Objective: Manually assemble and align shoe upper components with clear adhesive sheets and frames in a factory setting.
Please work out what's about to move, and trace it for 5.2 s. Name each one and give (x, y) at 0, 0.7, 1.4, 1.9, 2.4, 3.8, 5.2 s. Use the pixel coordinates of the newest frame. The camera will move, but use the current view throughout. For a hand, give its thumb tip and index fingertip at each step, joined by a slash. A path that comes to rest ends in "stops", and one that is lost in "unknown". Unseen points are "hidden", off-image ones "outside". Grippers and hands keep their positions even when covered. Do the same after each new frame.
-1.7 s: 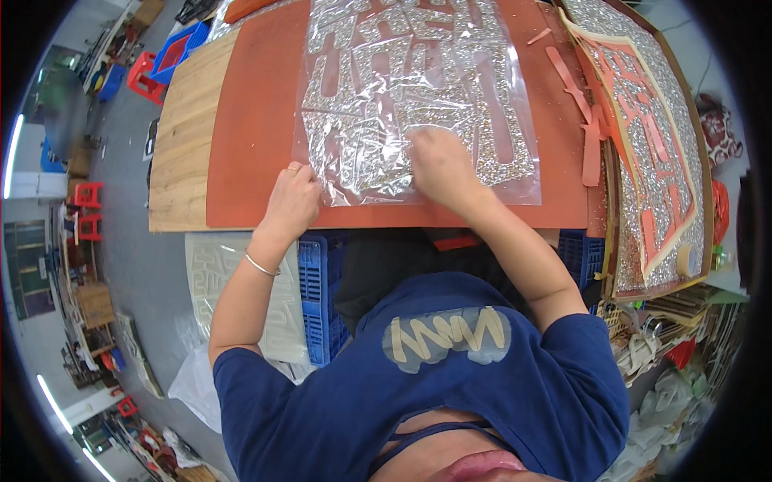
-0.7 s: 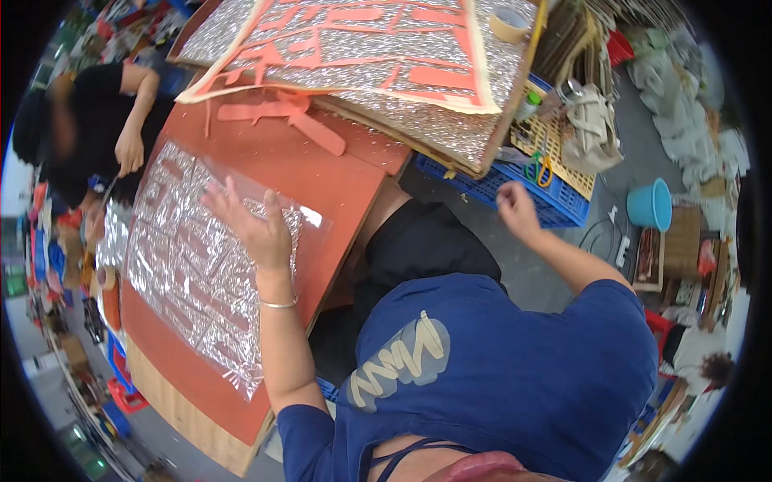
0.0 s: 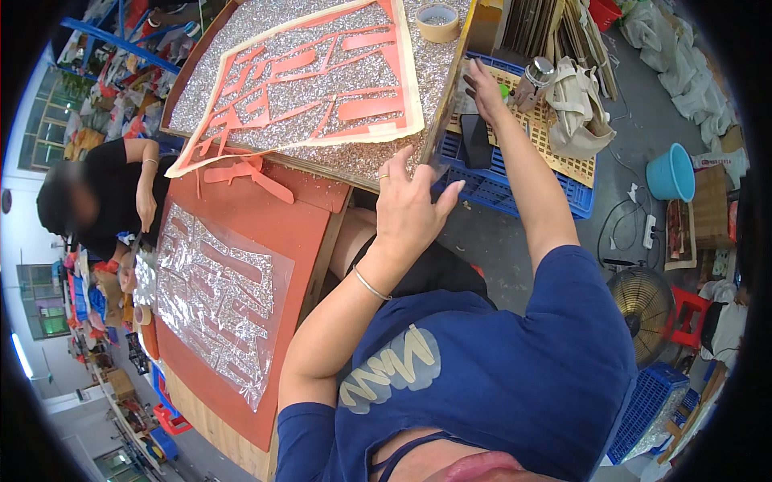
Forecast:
clear adhesive film piece: hidden (445, 124) (491, 156) (272, 233) (217, 262) (209, 297) (208, 286)
left hand: (452, 184)/(429, 177) (442, 183)/(426, 183) (435, 247)/(434, 232) (285, 335)/(279, 334) (252, 347)/(244, 329) (260, 361)/(250, 359) (241, 369)/(240, 365)
right hand: (471, 62)/(473, 62) (459, 53)/(459, 55) (564, 44)/(551, 59) (234, 53)/(250, 44) (136, 120)/(145, 101) (127, 147)/(148, 163) (156, 124)/(169, 136)

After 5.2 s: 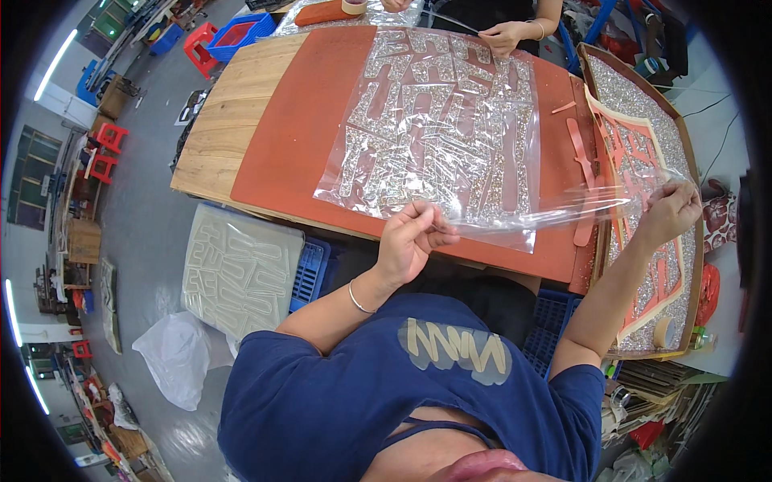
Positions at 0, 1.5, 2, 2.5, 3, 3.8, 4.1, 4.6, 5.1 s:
clear adhesive film piece: (567, 208) (509, 209) (475, 220) (447, 221) (433, 198) (505, 185) (512, 227) (522, 242) (525, 247)
left hand: (427, 211)/(434, 210) (400, 220)/(394, 217) (370, 219)/(362, 218) (352, 208)/(343, 206) (327, 191)/(328, 189) (370, 199)/(381, 199) (391, 220)/(406, 224) (413, 257)/(407, 257) (426, 263)/(409, 259)
right hand: (689, 183)/(677, 187) (657, 176)/(640, 191) (623, 200)/(610, 198) (585, 205)/(585, 195) (582, 173)/(576, 169) (652, 151)/(631, 153) (668, 201)/(648, 199) (656, 204)/(649, 204) (651, 220)/(646, 220)

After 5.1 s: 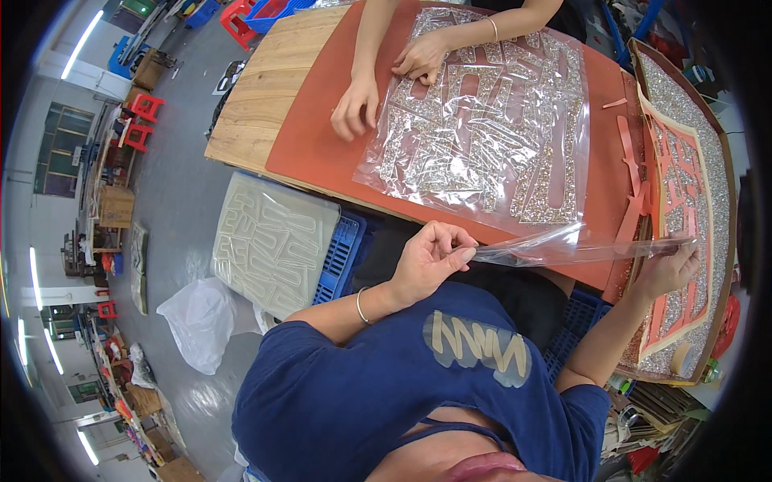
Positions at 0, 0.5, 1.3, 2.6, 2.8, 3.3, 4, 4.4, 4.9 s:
clear adhesive film piece: (567, 249) (568, 250) (565, 206) (538, 169) (537, 159) (537, 167) (549, 175) (546, 184) (546, 187)
left hand: (465, 253)/(448, 248) (470, 260)/(450, 252) (448, 227)/(439, 232) (468, 209)/(459, 211) (457, 195)/(450, 197) (447, 166)/(447, 174) (476, 206)/(467, 207) (467, 201)/(461, 205) (477, 196)/(473, 200)
right hand: (692, 242)/(687, 240) (692, 242)/(685, 238) (645, 134)/(639, 136) (562, 177)/(558, 177) (565, 187)/(559, 188) (557, 210)/(551, 216) (563, 208)/(560, 211) (573, 224)/(570, 217) (565, 239)/(566, 221)

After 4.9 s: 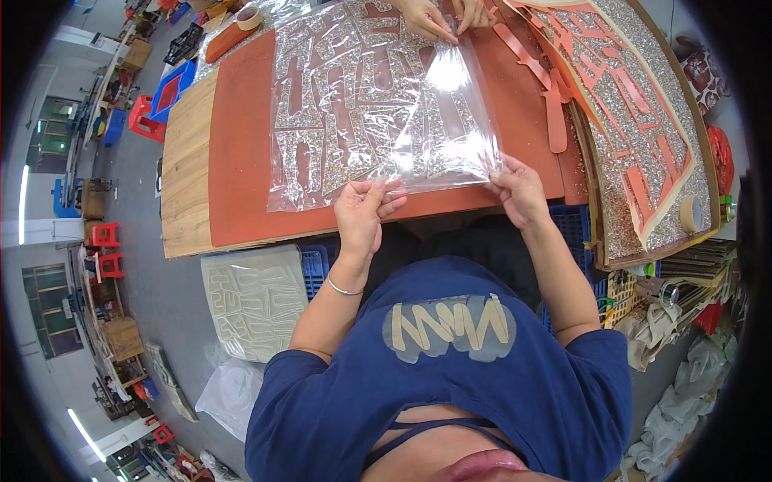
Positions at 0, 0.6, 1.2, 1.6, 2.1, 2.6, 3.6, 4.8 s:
clear adhesive film piece: (444, 133) (436, 116) (423, 131) (421, 124) (432, 137) (420, 133) (430, 138) (439, 130)
left hand: (378, 179)/(378, 184) (394, 174)/(391, 179) (367, 161)/(370, 168) (375, 162)/(374, 168) (381, 170)/(382, 177) (386, 168)/(384, 172) (384, 183)/(375, 191) (384, 182)/(378, 187)
right hand: (493, 170)/(487, 152) (507, 131)/(515, 109) (495, 167)/(496, 162) (484, 144)/(470, 132) (499, 166)/(495, 157) (475, 161)/(466, 107) (500, 186)/(487, 173) (506, 166)/(496, 155)

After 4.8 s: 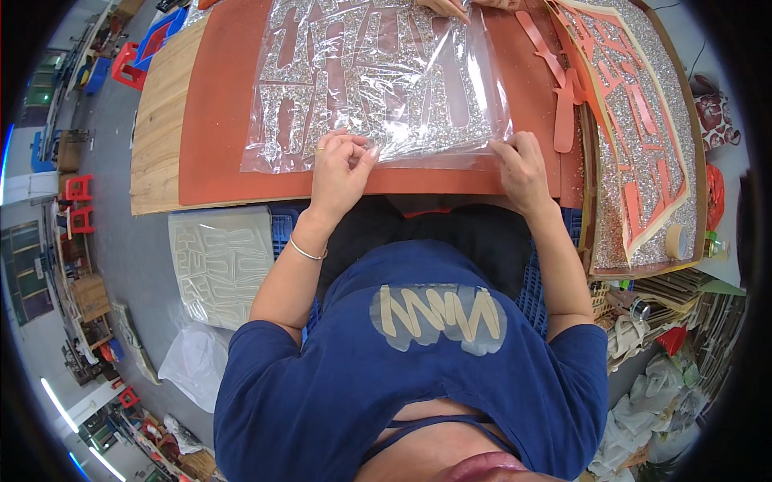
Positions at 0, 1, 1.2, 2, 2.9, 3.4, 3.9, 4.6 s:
clear adhesive film piece: (449, 106) (435, 105) (432, 104) (410, 88) (410, 88) (410, 88) hidden hidden
left hand: (373, 152)/(364, 157) (374, 166)/(361, 171) (367, 164)/(353, 157) (371, 194)/(370, 162) (279, 143)/(261, 146) (261, 237)/(241, 244) (283, 240)/(254, 239) (257, 260)/(254, 263)
right hand: (506, 155)/(498, 142) (488, 184)/(483, 158) (488, 200)/(484, 172) (483, 170)/(494, 130) (377, 174)/(383, 124) (420, 204)/(408, 177) (430, 198)/(413, 173) (426, 192)/(411, 170)

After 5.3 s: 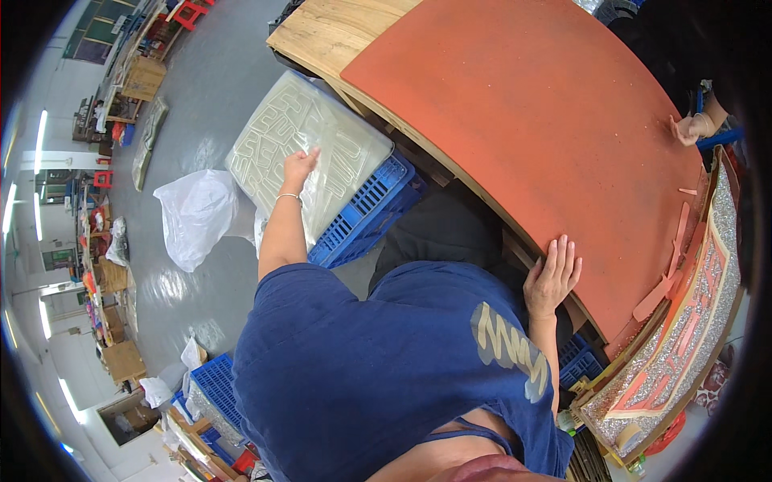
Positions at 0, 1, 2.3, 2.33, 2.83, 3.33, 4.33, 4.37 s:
clear template sheet with shoe-part outlines: (304, 157) (303, 81) (588, 134) (587, 135) stops
left hand: (317, 154)/(312, 161) outside (551, 236)/(564, 224) (551, 236)/(563, 223) (551, 235)/(563, 223) (549, 231)/(561, 219) (554, 239)/(564, 222) (554, 239)/(564, 222)

